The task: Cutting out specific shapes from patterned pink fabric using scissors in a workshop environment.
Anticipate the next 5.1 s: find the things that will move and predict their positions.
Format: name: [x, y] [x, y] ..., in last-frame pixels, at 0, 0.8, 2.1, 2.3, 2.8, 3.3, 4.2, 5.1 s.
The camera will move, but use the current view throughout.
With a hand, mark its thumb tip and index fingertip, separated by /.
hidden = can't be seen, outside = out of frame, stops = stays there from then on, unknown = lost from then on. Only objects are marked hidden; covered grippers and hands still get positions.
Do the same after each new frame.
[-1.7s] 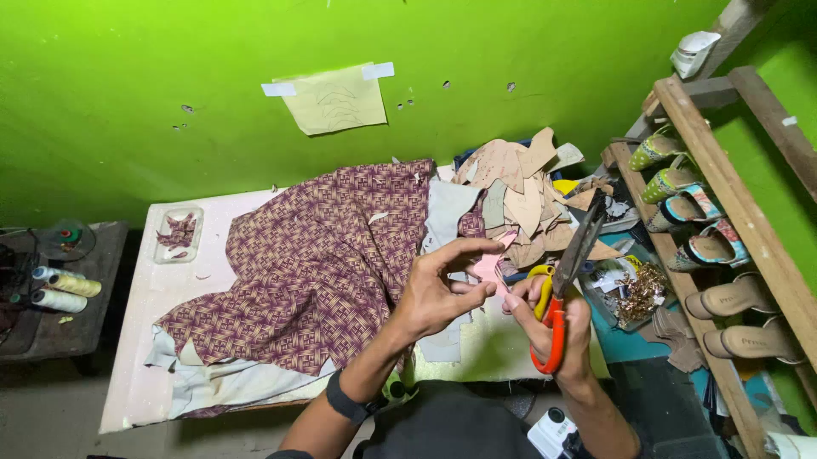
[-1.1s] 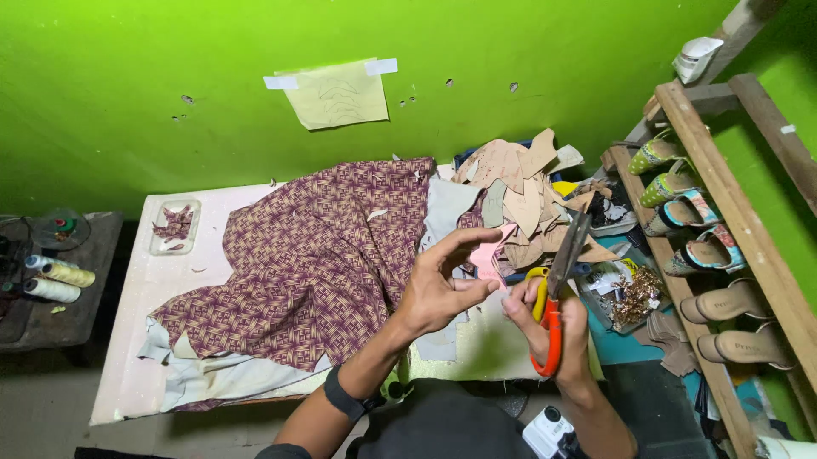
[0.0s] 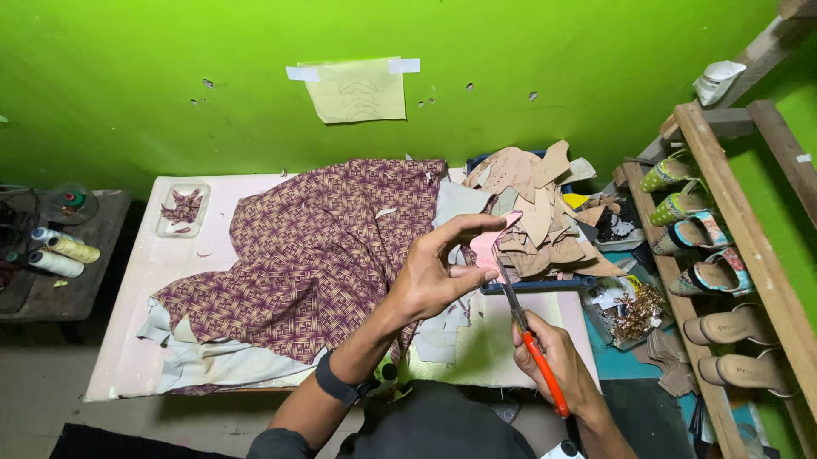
scissors with orange and yellow handles: [523, 331] [524, 328] [532, 326] [527, 326] [524, 321] [528, 318] [524, 317] [580, 277]
pink pattern template: [485, 249] [486, 248] [508, 254] [504, 257] [504, 260] [513, 263] [507, 265] [502, 264]
small patterned fabric cutout: [497, 244] [498, 243] hidden hidden hidden hidden hidden [509, 255]
left hand: [495, 275]/[500, 221] [495, 274]/[502, 218] [498, 267]/[493, 246] [493, 260]/[490, 256] [496, 263]/[495, 260] [504, 268]/[503, 264] [498, 260]/[495, 259] [498, 272]/[496, 263]
right hand: [514, 349]/[520, 344] [515, 351]/[524, 352] [521, 353]/[525, 349] [508, 345]/[523, 347] [522, 350]/[516, 340] [524, 346]/[508, 324] [522, 342]/[509, 327] [525, 289]/[546, 290]

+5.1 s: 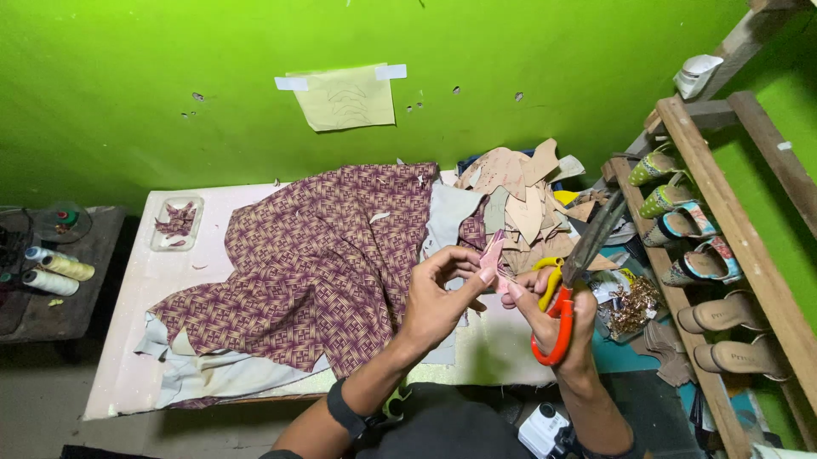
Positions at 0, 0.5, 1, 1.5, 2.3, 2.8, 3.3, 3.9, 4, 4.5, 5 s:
scissors with orange and yellow handles: [571, 274] [534, 311] [518, 328] [524, 334] [516, 334] [511, 329] [505, 320] [502, 319] stops
pink pattern template: [493, 265] [479, 268] [472, 271] [458, 257] [459, 261] [462, 264] [472, 269] [477, 271] [480, 271] stops
left hand: [489, 273]/[487, 264] [468, 256]/[470, 255] [467, 261]/[464, 254] [455, 249]/[455, 242] [454, 254]/[455, 245] [458, 255]/[457, 245] [461, 256]/[454, 250] [466, 259]/[460, 243] [468, 261]/[465, 248] [473, 259]/[470, 250] [474, 260]/[471, 253]
right hand: [517, 289]/[537, 288] [524, 333]/[518, 320] [518, 355]/[521, 347] [518, 360]/[531, 356] [508, 354]/[530, 357] [503, 349]/[520, 351] [496, 335]/[505, 333] [478, 330]/[498, 303] [476, 327]/[482, 287] [482, 329]/[486, 303] [489, 325]/[487, 312]

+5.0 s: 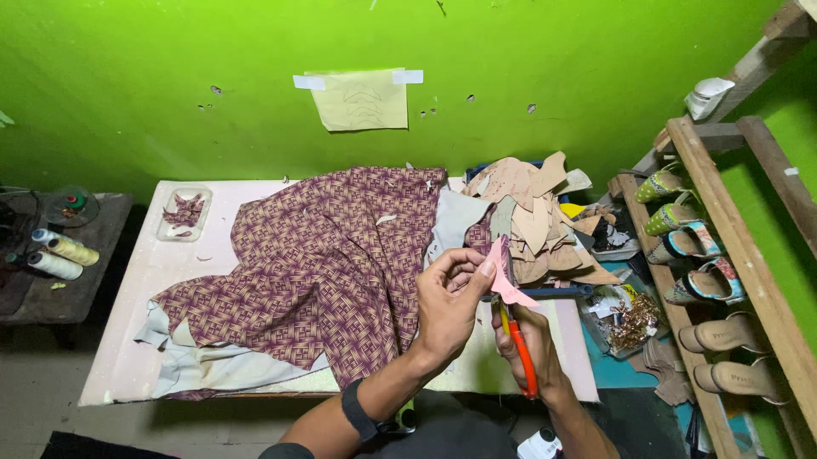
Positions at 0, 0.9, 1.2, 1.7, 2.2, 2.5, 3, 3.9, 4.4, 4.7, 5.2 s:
scissors with orange and yellow handles: [511, 324] [514, 335] [510, 341] [494, 348] [492, 342] [494, 341] [493, 338] [506, 315] [539, 306] [528, 310] [564, 296]
pink pattern template: [502, 279] [509, 295] [506, 302] [489, 310] [490, 306] [494, 306] [495, 303] [496, 307] [463, 316] [455, 330] [478, 286]
small patterned fabric cutout: [508, 265] [515, 281] hidden hidden hidden hidden hidden hidden hidden hidden hidden
left hand: [491, 268]/[488, 261] [499, 283]/[496, 276] [495, 291]/[494, 279] [481, 297]/[480, 282] [483, 296]/[481, 277] [483, 294]/[484, 283] [485, 290]/[487, 275] [485, 294]/[487, 279] [466, 302]/[461, 267] [466, 318]/[473, 280] [445, 297]/[447, 289]
right hand: [500, 333]/[497, 321] [507, 350]/[499, 336] [508, 362]/[496, 346] [490, 362]/[478, 348] [490, 359]/[476, 342] [492, 359]/[475, 345] [492, 356]/[475, 353] [491, 325]/[490, 337] [500, 323]/[519, 314] [489, 327]/[507, 322] [512, 305]/[528, 306]

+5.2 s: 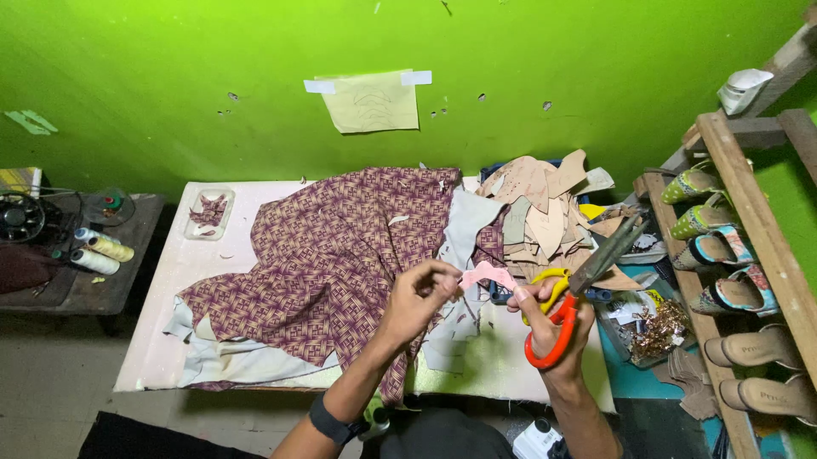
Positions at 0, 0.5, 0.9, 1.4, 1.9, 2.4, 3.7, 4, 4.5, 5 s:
scissors with orange and yellow handles: [577, 286] [575, 289] [527, 314] [505, 319] [500, 314] [503, 315] [515, 323] [510, 327] [512, 328] [533, 314]
pink pattern template: [488, 274] [478, 269] [453, 254] [462, 252] [464, 254] [465, 253] [464, 249] [466, 251] [467, 253] [482, 298]
left hand: [454, 285]/[457, 277] [500, 287]/[502, 281] [477, 266]/[479, 258] [487, 265]/[488, 257] [490, 266]/[489, 257] [491, 265]/[490, 256] [488, 266]/[489, 256] [488, 273]/[488, 267] [489, 273]/[488, 270] [488, 323]/[489, 312]
right hand: [523, 294]/[539, 296] [518, 292]/[536, 293] [507, 321]/[511, 323] [503, 336]/[484, 336] [496, 330]/[491, 338] [501, 334]/[487, 337] [518, 342]/[500, 340] [511, 350]/[500, 344] [519, 351]/[509, 355] [506, 329]/[529, 323]

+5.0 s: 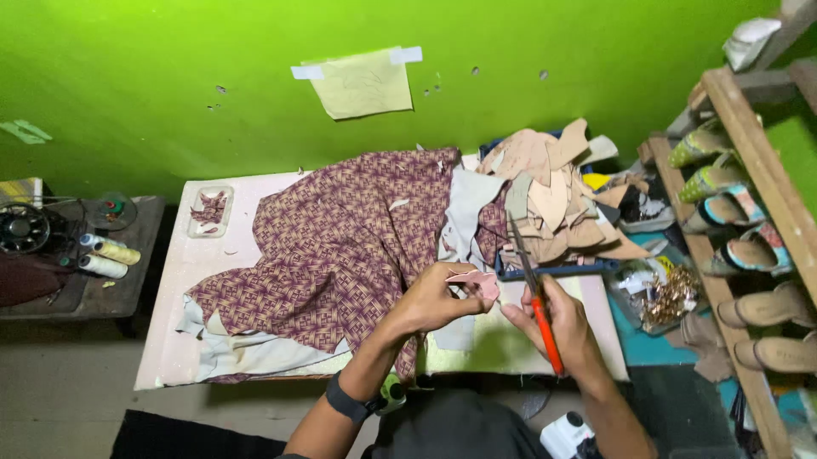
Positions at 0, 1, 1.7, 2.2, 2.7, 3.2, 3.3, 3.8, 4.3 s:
scissors with orange and yellow handles: [535, 293] [512, 332] stops
pink pattern template: [480, 282] [482, 328] [492, 319] [493, 297] [440, 290] [393, 289] [349, 289] [140, 312] [88, 272]
small patterned fabric cutout: hidden hidden hidden [494, 304] [530, 290] [414, 313] [372, 310] [191, 315] [141, 269]
left hand: [487, 306]/[487, 295] [467, 336]/[463, 327] [472, 306]/[474, 303] [486, 312]/[489, 297] [440, 300]/[441, 288] [391, 302]/[402, 297] [347, 300]/[360, 296] [136, 322]/[148, 319] [80, 276]/[98, 271]
right hand: [506, 311]/[529, 304] [514, 350]/[526, 338] [507, 323]/[502, 304] [493, 332]/[488, 316] [532, 305]/[531, 293] [430, 311]/[429, 306] [386, 308]/[387, 300] [199, 307]/[198, 299] [148, 264]/[148, 254]

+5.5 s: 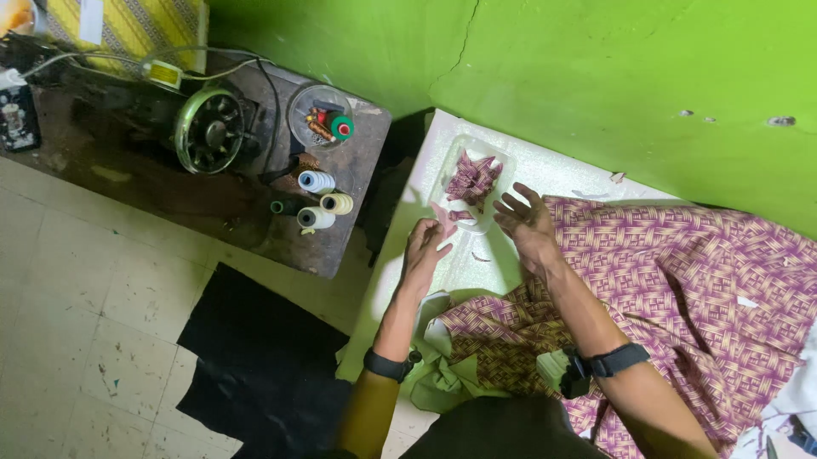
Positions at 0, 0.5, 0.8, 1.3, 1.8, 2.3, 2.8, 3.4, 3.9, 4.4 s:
pink pattern template: [443, 221] [550, 299] [631, 395] outside outside outside outside outside outside outside
large purple patterned fabric: [664, 312] [664, 312] [664, 312] [664, 312] [663, 316] [623, 300] [727, 350] [691, 291] [684, 296] [687, 307]
left hand: [440, 228]/[444, 227] [538, 308]/[530, 294] [627, 407]/[616, 376] outside outside [696, 429]/[676, 416] outside [815, 453]/[761, 447] outside outside
right hand: [499, 218]/[513, 185] [556, 292]/[551, 279] [664, 392]/[665, 384] outside outside outside outside outside outside outside

